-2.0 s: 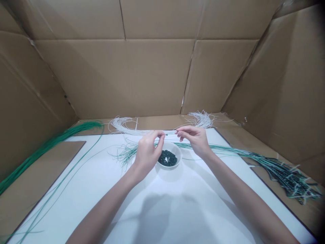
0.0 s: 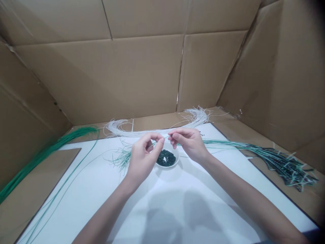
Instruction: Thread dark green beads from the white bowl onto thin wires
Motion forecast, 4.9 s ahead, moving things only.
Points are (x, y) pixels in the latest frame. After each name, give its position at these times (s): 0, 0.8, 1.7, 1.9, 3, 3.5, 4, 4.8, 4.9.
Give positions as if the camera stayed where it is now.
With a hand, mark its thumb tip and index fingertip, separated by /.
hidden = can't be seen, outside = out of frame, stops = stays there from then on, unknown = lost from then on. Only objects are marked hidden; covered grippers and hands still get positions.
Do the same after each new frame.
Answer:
dark green bead: (169, 136) (169, 137) (163, 138) (162, 139) hidden hidden hidden hidden hidden
dark green bead: hidden hidden hidden hidden hidden (163, 150) (168, 135) stops
left hand: (163, 140)/(163, 143) (163, 140)/(164, 143) (164, 142)/(166, 144) (162, 142)/(164, 137) (158, 137)/(160, 136) (158, 138)/(159, 140) (160, 138)/(162, 140) stops
right hand: (172, 136)/(169, 135) (171, 138)/(169, 136) (168, 141)/(168, 140) (169, 139)/(171, 140) (169, 164)/(164, 165) (167, 151)/(161, 153) (172, 137)/(171, 134) (171, 139)/(170, 134) (171, 139)/(170, 135)

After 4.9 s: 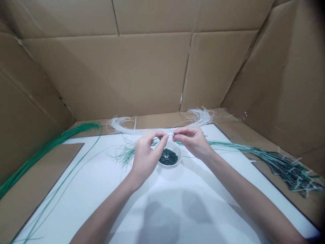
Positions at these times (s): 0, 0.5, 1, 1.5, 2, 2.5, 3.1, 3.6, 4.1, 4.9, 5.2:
dark green bead: (174, 135) (174, 134) (173, 134) (173, 135) (180, 127) (204, 134) hidden hidden hidden hidden hidden
right hand: (175, 138)/(175, 134) (175, 138)/(175, 135) (175, 137)/(175, 134) (175, 137)/(174, 137) (183, 128)/(181, 128) (206, 133)/(206, 133) (171, 158)/(169, 162) (169, 160)/(168, 162) (172, 142)/(169, 138) (174, 135)/(171, 133) (174, 136)/(172, 134)

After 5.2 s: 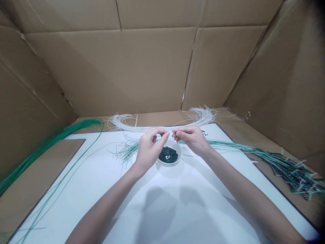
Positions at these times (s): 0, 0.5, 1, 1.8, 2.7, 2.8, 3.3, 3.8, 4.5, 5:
dark green bead: hidden hidden hidden hidden hidden hidden (168, 143) (174, 131) stops
left hand: (167, 134)/(169, 136) (168, 134)/(169, 137) (168, 135)/(170, 136) (165, 133)/(163, 128) (164, 131)/(164, 134) (164, 132)/(164, 135) (163, 131)/(163, 135) (164, 132)/(165, 136) stops
right hand: (175, 134)/(173, 132) (175, 135)/(173, 132) (174, 134)/(173, 133) (176, 132)/(175, 131) (172, 161)/(170, 164) (172, 161)/(170, 164) (169, 144)/(167, 146) (177, 133)/(175, 129) stops

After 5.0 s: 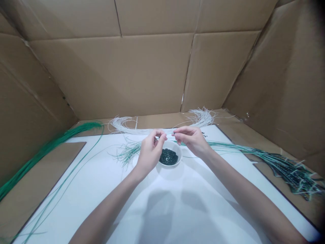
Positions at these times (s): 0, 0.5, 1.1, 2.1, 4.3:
right hand: (175, 137)/(175, 132) (174, 137)/(174, 134) (174, 136)/(174, 134) (172, 138)/(172, 138) (172, 159)/(171, 163)

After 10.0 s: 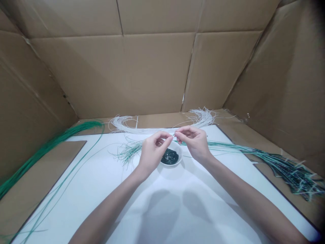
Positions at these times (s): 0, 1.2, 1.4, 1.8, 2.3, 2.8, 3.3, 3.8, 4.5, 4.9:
thin green wire: (173, 136) (171, 135) (171, 135) (171, 135) (170, 136) (166, 134) (166, 135) (165, 134) (168, 136) (167, 135)
dark green bead: (176, 133) (177, 129) (177, 129) (177, 129) (171, 135) (167, 133) (167, 134) (166, 134) (169, 135) (169, 135)
left hand: (172, 138)/(172, 140) (170, 138)/(170, 140) (170, 137)/(169, 139) (170, 138)/(169, 140) (169, 137)/(169, 140) (167, 134)/(166, 138) (166, 135)/(166, 138) stops
right hand: (176, 134)/(177, 133) (179, 131)/(177, 128) (179, 131)/(177, 129) (179, 131)/(178, 129) (172, 139)/(172, 124) (172, 159)/(171, 162) (172, 152)/(170, 155) (176, 137)/(173, 136) (180, 130)/(176, 130) (179, 130)/(176, 130)

